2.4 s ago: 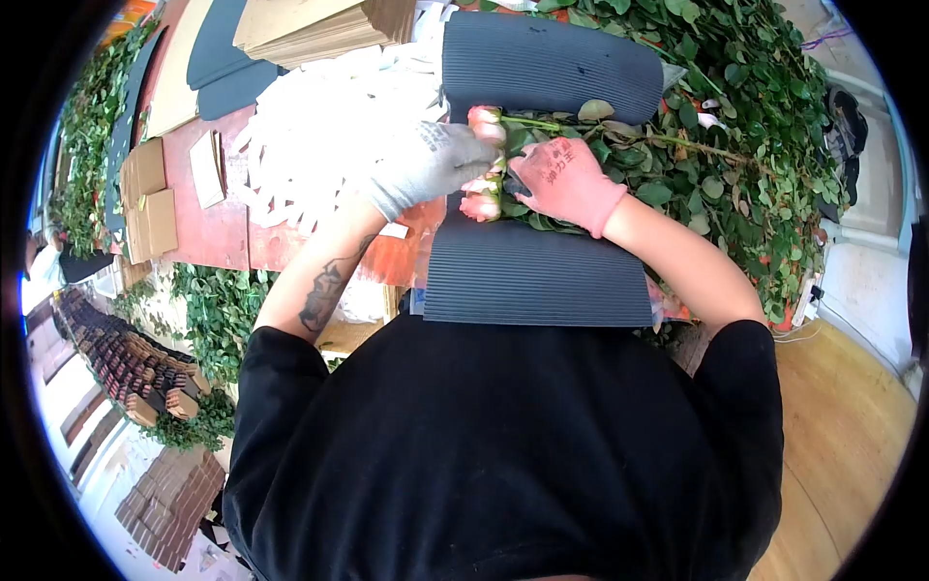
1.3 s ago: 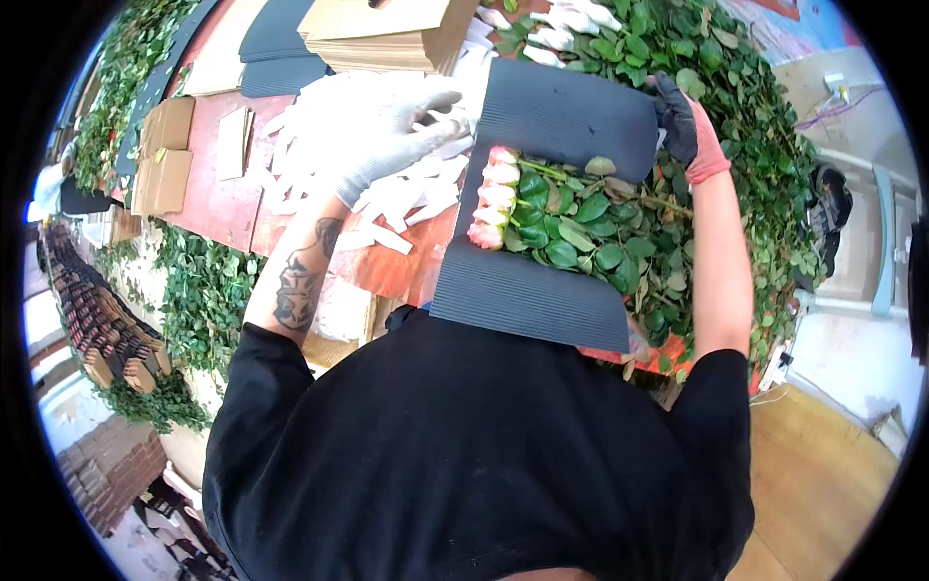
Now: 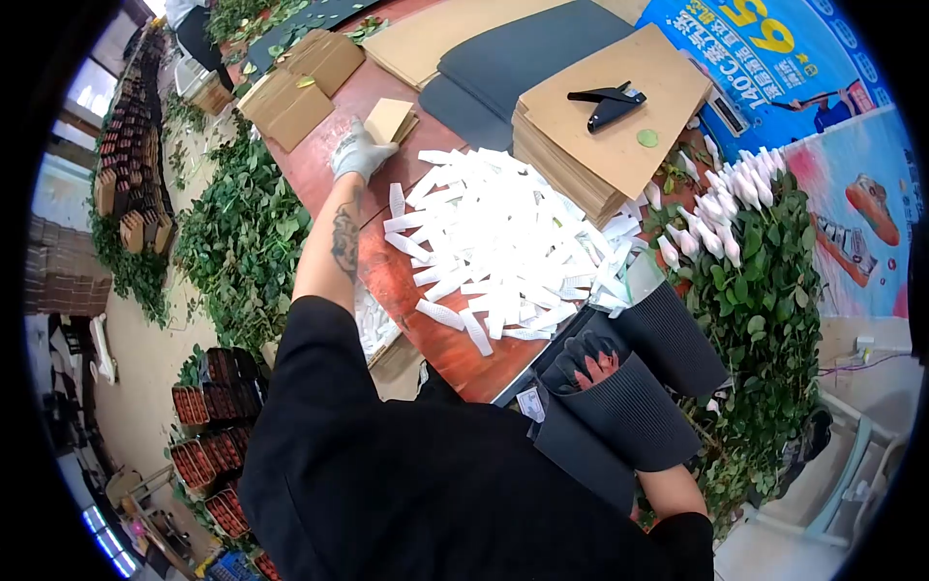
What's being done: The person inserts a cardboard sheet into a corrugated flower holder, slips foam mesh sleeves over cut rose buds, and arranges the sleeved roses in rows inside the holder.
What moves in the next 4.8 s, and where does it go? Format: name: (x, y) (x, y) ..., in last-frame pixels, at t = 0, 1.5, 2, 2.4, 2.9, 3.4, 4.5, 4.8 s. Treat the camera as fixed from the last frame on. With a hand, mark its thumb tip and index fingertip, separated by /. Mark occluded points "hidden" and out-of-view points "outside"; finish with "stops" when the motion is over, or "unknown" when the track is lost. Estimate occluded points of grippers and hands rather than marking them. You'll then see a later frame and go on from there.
black corrugated sheet: (633, 407) (617, 390) (624, 379) (623, 377) (632, 376) (684, 383) (745, 464) (678, 405)
small brown cardboard insert: (388, 121) (638, 413) (609, 379) (620, 381) (638, 379) (706, 387) (739, 458) (678, 411)
bunch of pink roses: hidden hidden hidden (759, 241) (759, 241) (766, 225) (873, 476) hidden
left hand: (391, 149)/(357, 125) (569, 439)/(573, 417) (569, 424)/(569, 410) (560, 435)/(573, 407) (585, 430)/(599, 394) (671, 409)/(685, 376) (765, 451)/(796, 421) (593, 456)/(626, 415)
right hand: (588, 391)/(578, 370) (650, 400)/(644, 386) (620, 378)/(621, 379) (619, 387)/(633, 384) (784, 254)/(798, 239) (775, 245)/(779, 238) unknown

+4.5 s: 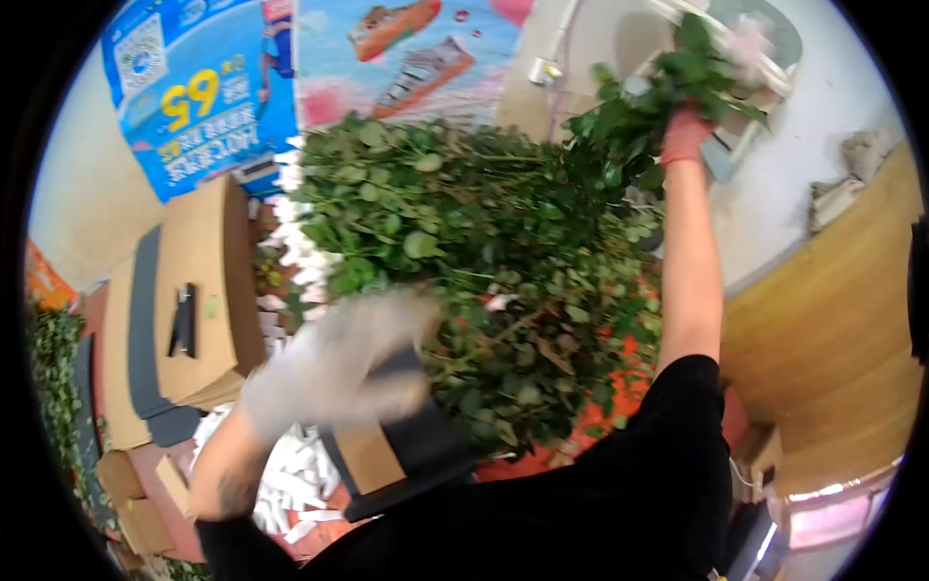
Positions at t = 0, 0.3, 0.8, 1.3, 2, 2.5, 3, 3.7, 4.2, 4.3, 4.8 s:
black corrugated sheet: (399, 436) (379, 427) (381, 454) (379, 430) stops
small brown cardboard insert: (369, 456) (359, 449) (338, 479) stops
bunch of pink roses: (675, 87) (814, 133) (464, 339) (408, 402) (400, 422) (399, 425) (405, 419) (398, 433) stops
left hand: (412, 391)/(411, 318) (384, 526)/(367, 479) (389, 516)/(376, 495) (391, 508)/(379, 496) (335, 459)/(331, 438) (335, 445)/(333, 432) (338, 451)/(330, 434) (350, 465)/(333, 436) (343, 448)/(346, 445) (343, 447)/(347, 445) (352, 467)/(337, 435)
right hand: (683, 103)/(693, 91) (881, 138)/(868, 108) (473, 357)/(434, 329) (434, 424)/(408, 393) (416, 474)/(387, 463) (418, 460)/(387, 433) (418, 404)/(394, 375) (401, 451)/(381, 427) (404, 426)/(392, 413) (400, 441)/(388, 425) (395, 438)/(383, 424)

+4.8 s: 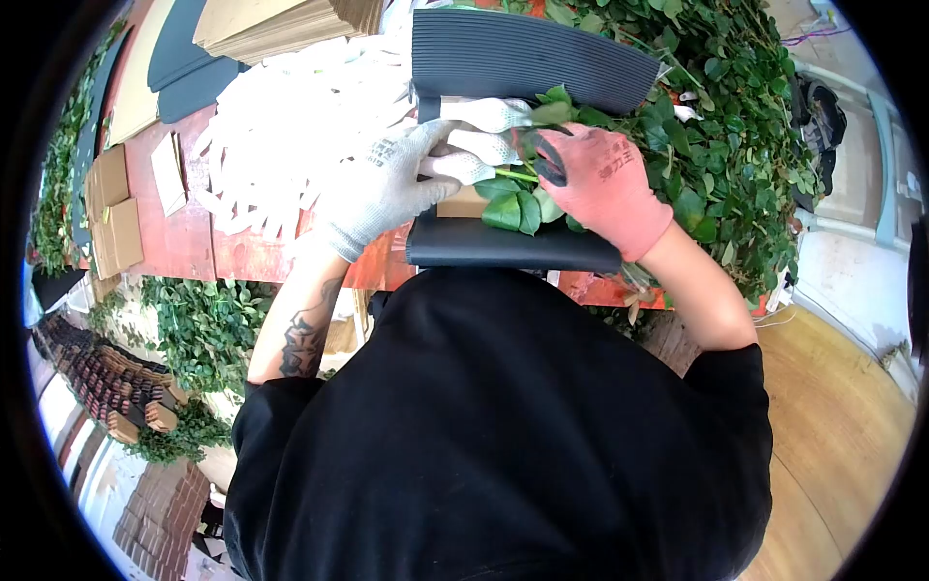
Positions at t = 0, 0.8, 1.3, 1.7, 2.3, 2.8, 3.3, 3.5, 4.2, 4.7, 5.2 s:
bunch of pink roses: (534, 163) (536, 161) (550, 172) (557, 171) (535, 156) (528, 158) (529, 152) (524, 160) (519, 155) (538, 154) (526, 171)
white foam mesh sleeve: hidden (456, 209) (453, 190) (454, 200) (459, 195) (458, 211) hidden hidden hidden hidden hidden
white foam mesh sleeve: hidden (475, 169) (475, 169) (475, 169) (475, 169) (475, 169) (475, 169) (475, 169) (460, 188) (342, 172) hidden
left hand: (454, 178)/(458, 124) (460, 163)/(458, 152) (447, 157)/(441, 160) (443, 167)/(438, 172) (433, 192)/(427, 184) (438, 210)/(438, 207) (461, 272)/(462, 216) (472, 271)/(471, 226) (442, 209)/(440, 187) (352, 173)/(345, 160) (493, 270)/(488, 200)
right hand: (545, 169)/(543, 142) (536, 216)/(527, 197) (641, 235)/(635, 204) (642, 239)/(646, 209) (512, 225)/(503, 186) (514, 219)/(498, 195) (511, 213)/(499, 195) (515, 199)/(502, 163) (504, 193)/(475, 168) (514, 192)/(495, 165) (536, 165)/(536, 130)

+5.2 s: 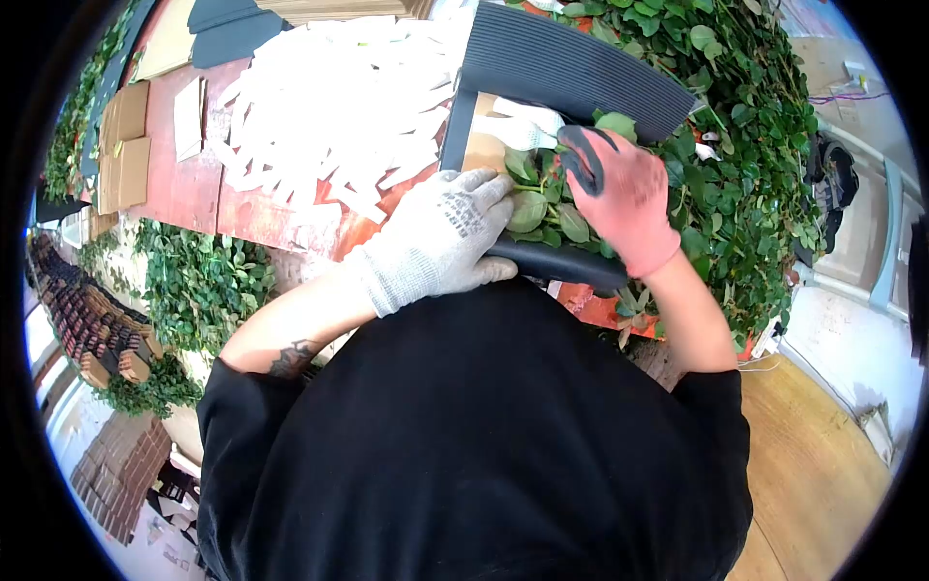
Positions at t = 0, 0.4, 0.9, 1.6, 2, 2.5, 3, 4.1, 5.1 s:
white foam mesh sleeve: (511, 132) (495, 134) (496, 152) hidden hidden hidden hidden hidden hidden
white foam mesh sleeve: (531, 115) (531, 115) (531, 115) (531, 115) (527, 121) (505, 119) (496, 127) hidden hidden
left hand: (505, 268)/(512, 199) (505, 269)/(503, 205) (468, 156)/(471, 142) (507, 230)/(508, 157) (528, 243)/(509, 173) (525, 243)/(505, 177) (469, 130)/(470, 112) (469, 152)/(462, 149) (496, 159)/(510, 139)
right hand: (564, 174)/(570, 140) (537, 168)/(538, 144) (548, 177)/(535, 154) (543, 175)/(528, 148) (569, 151)/(566, 122) (539, 146)/(540, 110) (539, 154)/(531, 115) (544, 158)/(537, 121) (523, 203)/(537, 180)

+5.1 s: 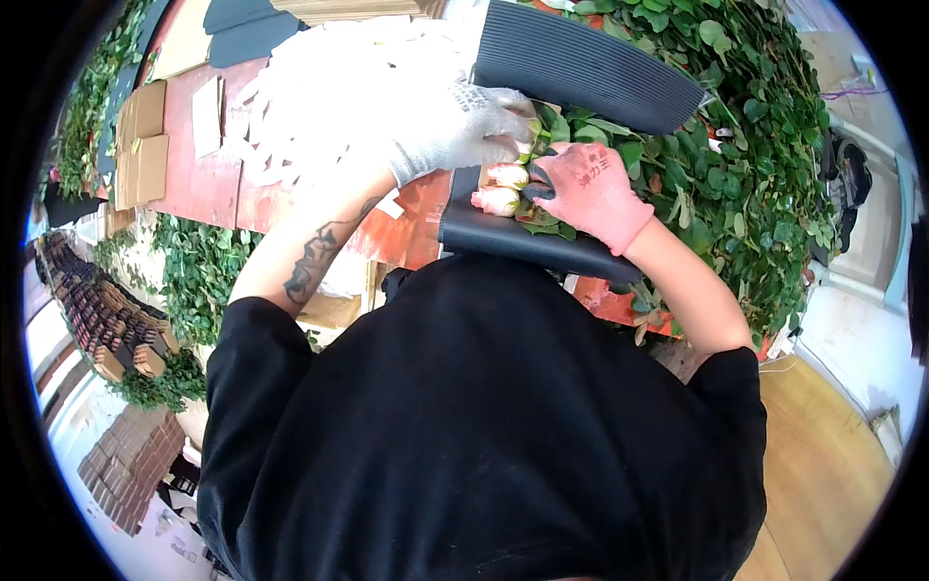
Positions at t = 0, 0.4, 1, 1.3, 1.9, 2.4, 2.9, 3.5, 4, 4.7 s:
bunch of pink roses: (555, 163) (556, 159) (559, 157) (560, 157) (561, 155) (562, 149) (550, 163) (553, 169) (586, 179) (586, 182)
left hand: (511, 152)/(524, 133) (512, 166)/(523, 140) (497, 171)/(523, 136) (495, 166)/(521, 139) (506, 260)/(513, 218) (508, 258)/(520, 206) (517, 263)/(513, 203) (536, 236)/(507, 173) (538, 208)/(536, 140) (533, 212)/(539, 142)
right hand: (538, 196)/(552, 174) (537, 191)/(539, 176) (534, 210)/(537, 196) (530, 212)/(538, 192) (531, 209)/(540, 193) (532, 197)/(536, 175) (543, 172)/(540, 142) (550, 147)/(547, 111) (676, 59)/(660, 21) (796, 34)/(799, 24)

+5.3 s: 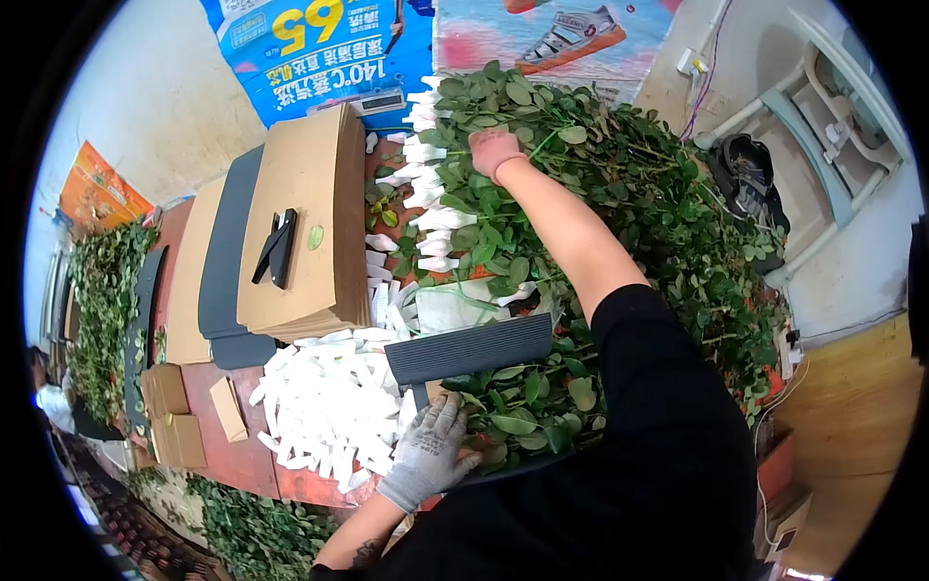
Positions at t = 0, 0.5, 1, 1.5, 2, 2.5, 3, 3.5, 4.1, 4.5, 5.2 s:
bunch of pink roses: (515, 410) (508, 417) (509, 422) (507, 429) (503, 433) (494, 434) (494, 434) (494, 434) (485, 427) stops
single pink rose: (493, 153) (746, 91) (522, 396) (468, 391) (469, 381) (474, 383) (470, 382) (461, 384) (482, 363) (490, 360) (468, 377)
white foam mesh sleeve: hidden hidden (467, 410) (435, 396) (437, 384) (444, 382) (433, 386) hidden hidden hidden hidden
left hand: (476, 455)/(460, 410) (475, 456)/(461, 411) (475, 451)/(456, 418) (473, 450)/(454, 418) (472, 449)/(455, 415) (429, 388)/(423, 394) (410, 396)/(409, 404) (433, 432)/(453, 415) (375, 450)/(373, 439) (382, 453)/(377, 445) (439, 455)/(423, 397)
right hand: (477, 147)/(472, 143) (767, 66)/(769, 57) (582, 396)/(549, 384) (488, 413)/(469, 389) (480, 390)/(466, 383) (484, 391)/(464, 378) (481, 388)/(463, 378) (477, 392)/(465, 383) (506, 382)/(488, 371) (510, 377)/(490, 368) (494, 391)/(470, 380)

